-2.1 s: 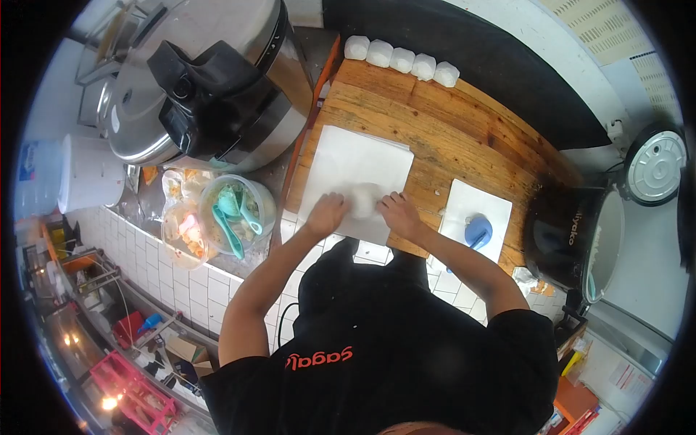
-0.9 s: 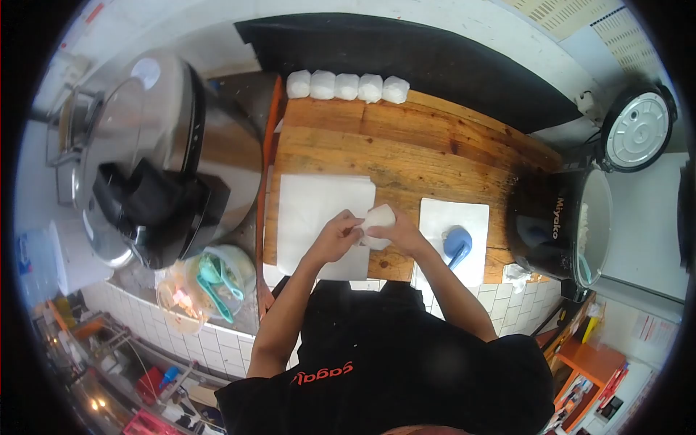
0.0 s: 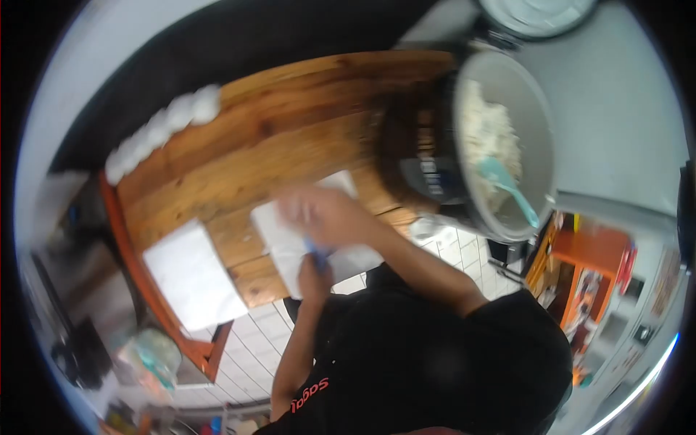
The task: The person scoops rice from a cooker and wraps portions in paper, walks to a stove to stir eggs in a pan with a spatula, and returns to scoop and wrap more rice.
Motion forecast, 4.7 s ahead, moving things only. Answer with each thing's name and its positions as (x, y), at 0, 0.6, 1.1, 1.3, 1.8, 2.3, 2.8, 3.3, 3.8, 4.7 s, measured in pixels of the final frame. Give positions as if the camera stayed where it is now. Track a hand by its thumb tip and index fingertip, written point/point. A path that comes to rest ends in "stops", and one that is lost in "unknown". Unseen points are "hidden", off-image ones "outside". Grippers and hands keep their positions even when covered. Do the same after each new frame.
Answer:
blue plastic rice scoop: (318, 250) (518, 128) (478, 195) (514, 185) (530, 159) (544, 174) (294, 307) (167, 303) (493, 166) (532, 153)
teal rice paddle: (503, 185) (548, 164) (513, 229) (538, 197) (541, 205) (571, 148) (288, 276) (557, 187) (505, 208) (498, 172)
left hand: (325, 263)/(317, 256) (521, 131)/(516, 125) (482, 184)/(470, 178) (528, 193)/(510, 187) (540, 186)/(526, 188) (548, 208)/(539, 218) (293, 328)/(311, 325) (188, 318)/(168, 319) (500, 159)/(495, 154) (549, 183)/(542, 193)
right hand: (291, 221)/(293, 217) (574, 189)/(572, 175) (529, 230)/(535, 222) (556, 224)/(571, 204) (578, 235)/(574, 218) (589, 193)/(595, 174) (352, 355)/(330, 341) (570, 265)/(571, 233) (532, 230)/(539, 214) (561, 225)/(565, 204)

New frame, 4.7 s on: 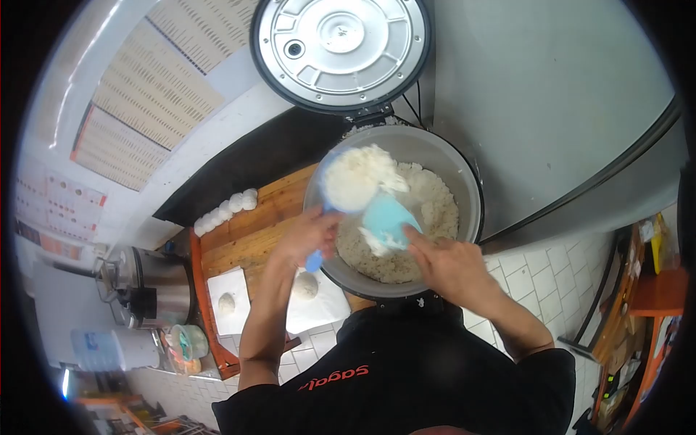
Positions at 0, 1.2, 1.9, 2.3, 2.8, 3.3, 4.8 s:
blue plastic rice scoop: (340, 196) (249, 271) (252, 302) stops
teal rice paddle: (389, 223) (449, 208) stops
left hand: (342, 214)/(338, 225) (262, 301)/(243, 283) (294, 325)/(294, 316) (292, 315)/(296, 315) (286, 318)/(284, 312) (280, 299)/(281, 301) (285, 298)/(287, 289)
right hand: (415, 258)/(406, 232) (325, 320)/(321, 302) (330, 313)/(329, 302) (323, 314)/(324, 302) (324, 304)/(325, 301) (324, 279)/(326, 270) (305, 292)/(303, 291)

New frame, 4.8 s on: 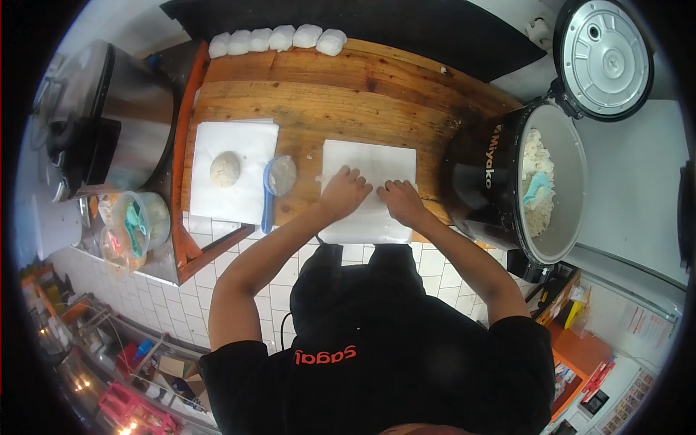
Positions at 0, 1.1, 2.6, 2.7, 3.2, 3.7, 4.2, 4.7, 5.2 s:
blue plastic rice scoop: (277, 181) (277, 181) (277, 181) (277, 181) (277, 181) (353, 193) (358, 197) stops
rice portion in white paper: (373, 190) (375, 195) (362, 72) (363, 44) (353, 45) stops
left hand: (359, 197)/(368, 187) (355, 209)/(356, 203) (300, 155)/(286, 144) (255, 182)/(246, 177) (224, 216)/(228, 205) (223, 221)/(223, 217) (221, 214)/(219, 212) (209, 207)/(206, 200) (207, 211)/(208, 209)
right hand: (387, 198)/(384, 196) (394, 210)/(391, 203) (371, 47)/(378, 66) (371, 26)/(380, 42) (271, 200)/(297, 192) (348, 214)/(341, 206) (242, 223)/(247, 194) (241, 207)/(241, 204) (250, 210)/(253, 207)

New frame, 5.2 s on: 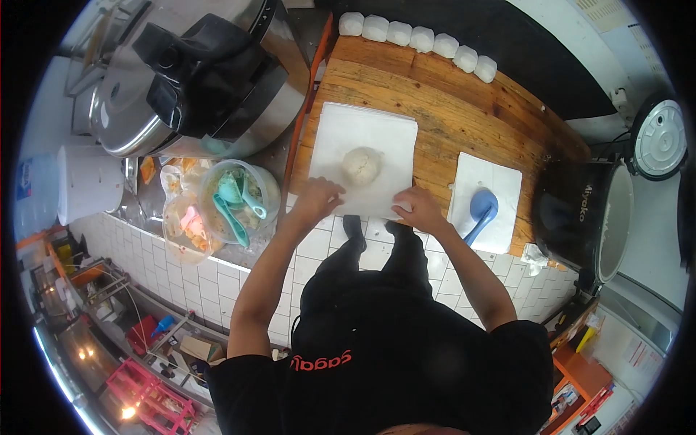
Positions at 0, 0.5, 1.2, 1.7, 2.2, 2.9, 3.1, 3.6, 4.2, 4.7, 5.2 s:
rice portion in white paper: (361, 166) (365, 166) (346, 170) (356, 153) (364, 173) (364, 169) (363, 170) (372, 168) (473, 176) (499, 80) (500, 81)
left hand: (341, 201)/(341, 198) (335, 180)/(334, 173) (329, 180)/(314, 164) (333, 155)/(339, 116) (341, 186)/(347, 180) (338, 181)/(342, 172) (343, 185)/(343, 174) (356, 169)/(363, 161) (462, 180)/(463, 164) (489, 210)/(474, 184) (489, 225)/(487, 207)
right hand: (396, 207)/(397, 204) (406, 165)/(406, 163) (355, 176)/(353, 171) (379, 162)/(373, 155) (388, 189)/(385, 185) (386, 178)/(383, 171) (384, 180)/(384, 173) (397, 160)/(398, 160) (475, 180)/(470, 163) (505, 75)/(509, 82) (615, 236)/(614, 231)

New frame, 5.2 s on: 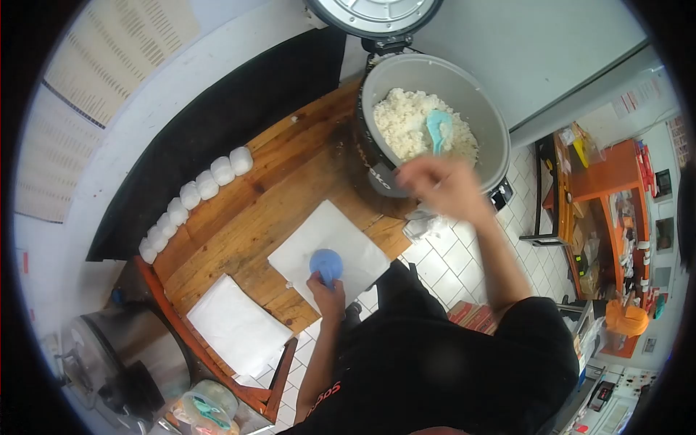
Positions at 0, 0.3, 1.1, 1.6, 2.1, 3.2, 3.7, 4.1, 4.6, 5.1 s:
blue plastic rice scoop: (326, 268) (325, 272) (317, 273) (288, 279) (249, 303) stops
rice portion in white paper: (329, 246) (329, 246) (329, 246) (329, 246) (315, 268) (328, 266) (315, 269) (328, 271) stops
left hand: (335, 280)/(318, 272) (332, 285)/(313, 276) (329, 277)/(312, 274) (304, 290)/(289, 290) (321, 308)/(303, 300) (306, 298)/(297, 301) (292, 278)/(281, 269) (322, 302)/(321, 295) (322, 299)/(314, 296) (323, 295)/(320, 295)
right hand: (411, 179)/(404, 176) (456, 144)/(446, 133) (467, 108)/(457, 98) (486, 140)/(479, 126) (360, 255)/(348, 252) (348, 238)/(353, 236) (323, 278)/(313, 272) (337, 262)/(335, 265) (343, 262)/(334, 257) (342, 265)/(338, 265)

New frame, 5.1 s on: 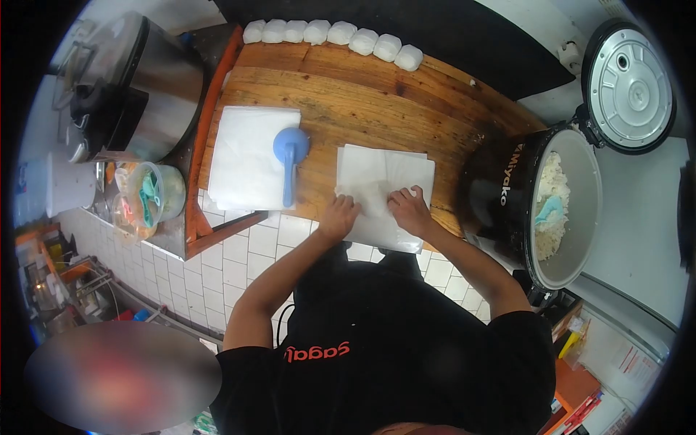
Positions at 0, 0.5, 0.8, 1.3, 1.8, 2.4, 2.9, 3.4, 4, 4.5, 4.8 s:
rice portion in white paper: (373, 200) (370, 197) (373, 194) (373, 177) (373, 144) (427, 77) hidden hidden hidden hidden hidden
left hand: (355, 212)/(353, 210) (352, 199)/(348, 189) (351, 197)/(355, 190) (371, 178)/(376, 173) (380, 154)/(366, 134) (283, 250)/(271, 249) (243, 311)/(239, 314) (157, 307)/(153, 304) (140, 303)/(142, 305) (63, 241)/(65, 241) (70, 239)/(73, 241)
right hand: (395, 209)/(393, 206) (387, 201)/(390, 195) (389, 196)/(390, 188) (383, 184)/(390, 161) (413, 129)/(417, 126) (439, 55)/(444, 67) (384, 111)/(393, 101) (111, 302)/(111, 298) (70, 270)/(72, 268) (62, 220)/(65, 217) (49, 219)/(51, 217)

